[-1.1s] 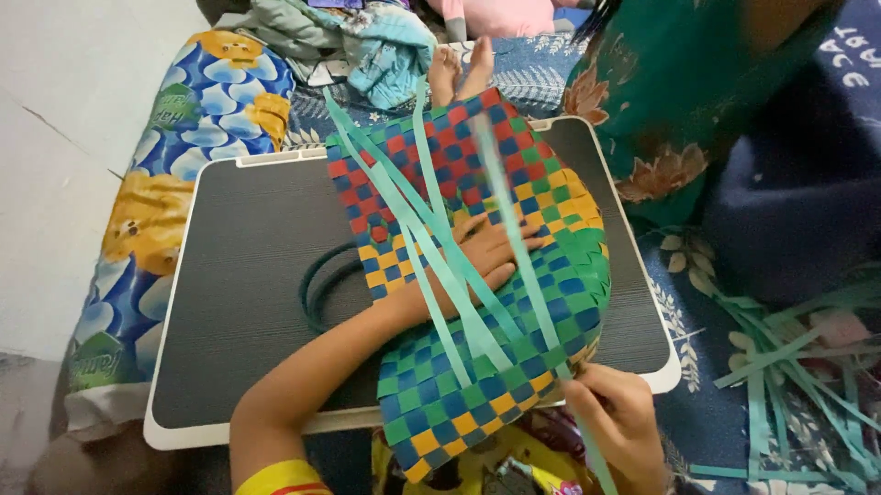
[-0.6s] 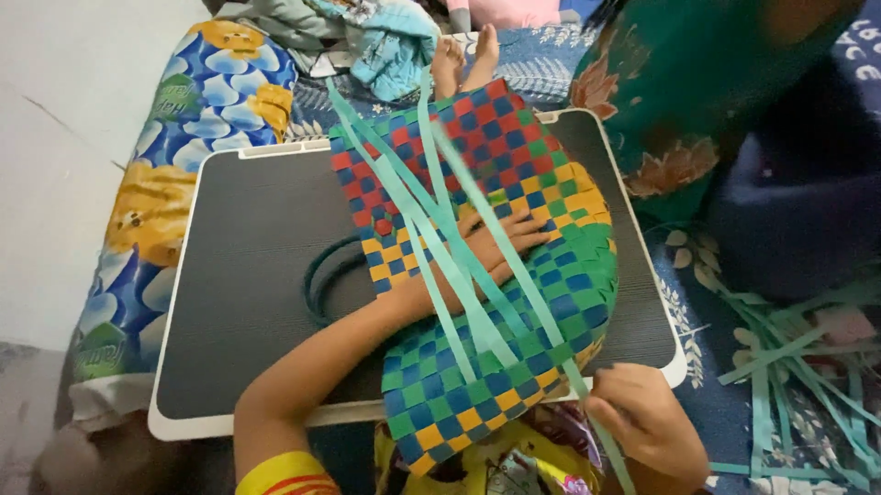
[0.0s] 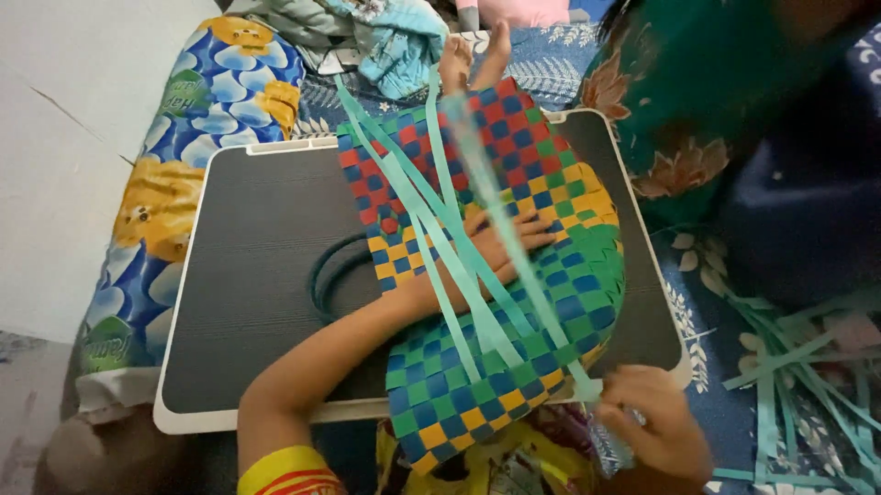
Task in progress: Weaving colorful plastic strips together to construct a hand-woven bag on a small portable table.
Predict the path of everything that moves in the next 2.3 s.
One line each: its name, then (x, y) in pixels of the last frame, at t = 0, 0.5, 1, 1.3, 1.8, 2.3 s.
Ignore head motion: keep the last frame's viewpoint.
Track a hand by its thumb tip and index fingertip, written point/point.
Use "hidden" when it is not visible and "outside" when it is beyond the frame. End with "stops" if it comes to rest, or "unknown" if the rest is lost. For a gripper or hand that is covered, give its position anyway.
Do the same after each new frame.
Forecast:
light teal plastic strip: (526, 275) (502, 278) (493, 271) (489, 276) (493, 272) (539, 258)
left hand: (528, 266)/(554, 237) (517, 241)/(551, 229) (533, 264)/(559, 238) stops
right hand: (591, 405)/(597, 425) (598, 398)/(607, 423) (609, 408)/(620, 427) (596, 394)/(606, 412) (608, 375)/(603, 385) (586, 389)/(611, 423)

